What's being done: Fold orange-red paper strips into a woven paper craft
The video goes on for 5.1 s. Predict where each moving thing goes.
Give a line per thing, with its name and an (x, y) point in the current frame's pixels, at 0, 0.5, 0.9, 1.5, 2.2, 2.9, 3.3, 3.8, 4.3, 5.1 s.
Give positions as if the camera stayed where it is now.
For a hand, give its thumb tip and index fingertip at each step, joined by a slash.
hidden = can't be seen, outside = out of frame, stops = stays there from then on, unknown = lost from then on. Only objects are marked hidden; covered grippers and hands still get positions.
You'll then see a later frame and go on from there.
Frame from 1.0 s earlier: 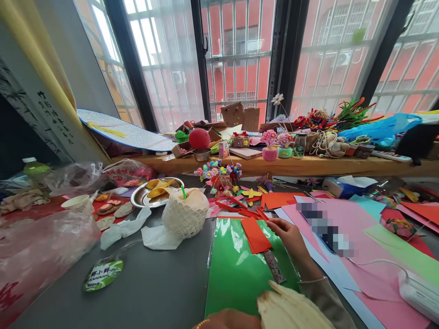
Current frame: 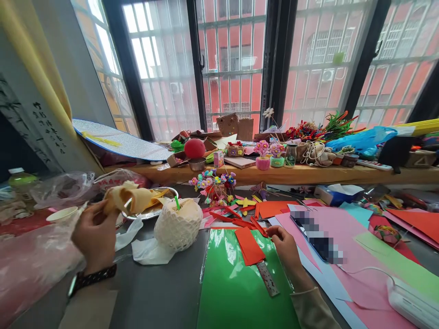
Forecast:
right hand: (272, 236)/(268, 232) (267, 229)/(265, 231) (266, 229)/(265, 233) (262, 234)/(266, 234) (260, 234)/(263, 237) (261, 233)/(263, 238) (262, 231)/(265, 246) (260, 234)/(264, 242) stops

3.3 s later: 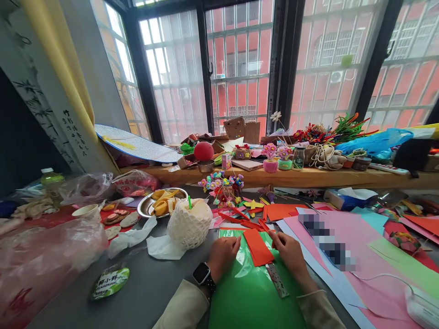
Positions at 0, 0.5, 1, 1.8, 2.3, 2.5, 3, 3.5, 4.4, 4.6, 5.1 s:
white paper tissue: (165, 249) (165, 249) (165, 249) (165, 249) (165, 249) (165, 249) (165, 249) (170, 247) (175, 250) stops
left hand: (240, 237)/(236, 250) (245, 238)/(241, 241) (244, 239)/(238, 251) (245, 243)/(239, 252) (243, 241)/(239, 250) (241, 242)/(239, 248) (244, 258)/(240, 244) (167, 251)/(168, 252) (179, 252)/(184, 252) stops
right hand: (271, 232)/(274, 247) (269, 235)/(272, 242) (270, 235)/(269, 240) (269, 235)/(270, 243) (268, 237)/(273, 246) (268, 234)/(270, 243) (262, 246)/(256, 247) (241, 259)/(238, 257) (180, 254)/(178, 254) (183, 255)/(181, 254) (184, 256)/(182, 255)

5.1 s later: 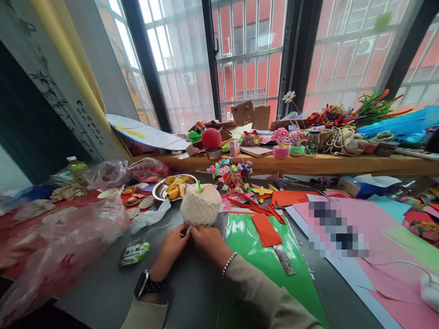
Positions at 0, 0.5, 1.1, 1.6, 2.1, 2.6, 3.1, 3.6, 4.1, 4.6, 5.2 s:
white paper tissue: (187, 230) (188, 231) (187, 231) (192, 229) (178, 228) stops
orange-red paper strip: (266, 229) (266, 229) (266, 229) (266, 229) (266, 229) (266, 229) (267, 229) (268, 222) (265, 207) (264, 207) (271, 200)
left hand: (191, 230)/(195, 230) (191, 231)/(196, 230) (190, 230)/(195, 231) (189, 229)/(188, 231) (196, 222)/(193, 222) (253, 220)/(252, 207) (257, 224)/(254, 214) (254, 217)/(253, 212) (250, 209)/(248, 205) (248, 206)/(246, 204) (249, 206)/(250, 206)
right hand: (195, 235)/(193, 234) (195, 235)/(193, 235) (194, 236)/(192, 235) (204, 235)/(201, 233) (268, 217)/(267, 217) (276, 215)/(274, 216) (277, 220)/(275, 216) (290, 207)/(287, 211) (291, 207)/(289, 206) (280, 210)/(277, 209) (286, 209)/(284, 206)

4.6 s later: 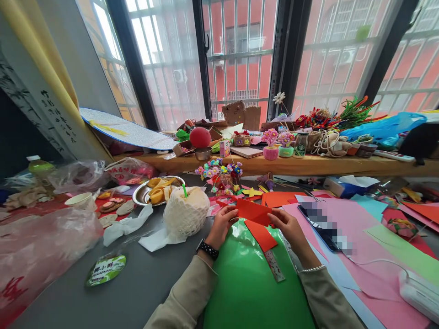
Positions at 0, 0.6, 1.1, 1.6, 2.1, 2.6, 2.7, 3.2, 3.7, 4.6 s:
orange-red paper strip: (254, 213) (262, 204) (251, 217) (253, 215) (252, 214) (255, 217) (255, 216) (253, 218) stops
left hand: (238, 211)/(236, 208) (239, 210)/(240, 210) (245, 213)/(246, 218) (250, 217)/(250, 223) (251, 218)/(250, 225) (253, 221)/(253, 229) (252, 221)/(253, 229) (253, 220)/(253, 228) (251, 216)/(253, 226) (249, 213)/(252, 224)
right hand: (271, 214)/(267, 212) (277, 212)/(275, 210) (265, 222)/(259, 218) (266, 217)/(262, 209) (265, 221)/(258, 209) (264, 219)/(258, 206) (264, 220)/(258, 205) (264, 225)/(254, 207) (255, 230)/(253, 207) (263, 229)/(259, 202)

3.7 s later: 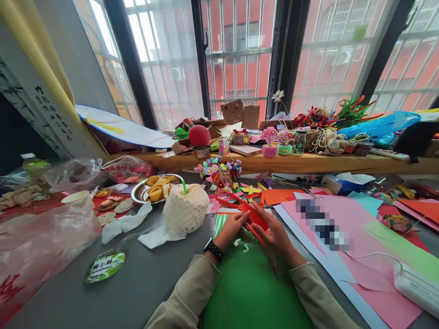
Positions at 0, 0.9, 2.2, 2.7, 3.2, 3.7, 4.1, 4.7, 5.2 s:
orange-red paper strip: (253, 217) (252, 216) (254, 220) (261, 231) (263, 235) (262, 235) (262, 235) (262, 235) (257, 225)
left hand: (250, 212)/(252, 223) (248, 210)/(252, 221) (252, 216)/(252, 226) (260, 229)/(259, 237) (261, 229)/(261, 235) (260, 228)/(258, 233) (261, 228)/(258, 234) (261, 229)/(257, 234) (255, 219)/(253, 226)
right hand: (254, 226)/(253, 204) (262, 224)/(258, 198) (266, 216)/(258, 203) (265, 213)/(261, 213) (262, 215)/(258, 217) (261, 216)/(258, 218) (261, 216)/(258, 217) (261, 216)/(258, 217) (259, 218)/(256, 225)

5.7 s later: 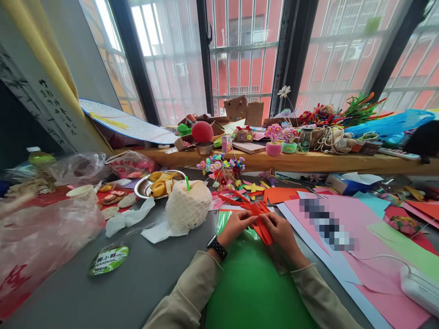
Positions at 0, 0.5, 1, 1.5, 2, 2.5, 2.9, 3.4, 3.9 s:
orange-red paper strip: (261, 222) (258, 220) (258, 217) (256, 216) (255, 214) (253, 211) (254, 210) (262, 221) (265, 234)
left hand: (258, 217)/(256, 224) (255, 214)/(254, 220) (256, 213)/(255, 221) (257, 216)/(255, 222) (255, 213)/(254, 220) (253, 212)/(252, 218) (253, 211)/(252, 217) (260, 219)/(259, 224) (263, 224)/(260, 228)
right hand: (262, 216)/(259, 222) (261, 216)/(259, 225) (262, 216)/(263, 227) (264, 214)/(263, 227) (263, 216)/(265, 228) (264, 215)/(265, 227) (261, 217)/(266, 233) (264, 216)/(265, 226) (267, 213)/(270, 227)

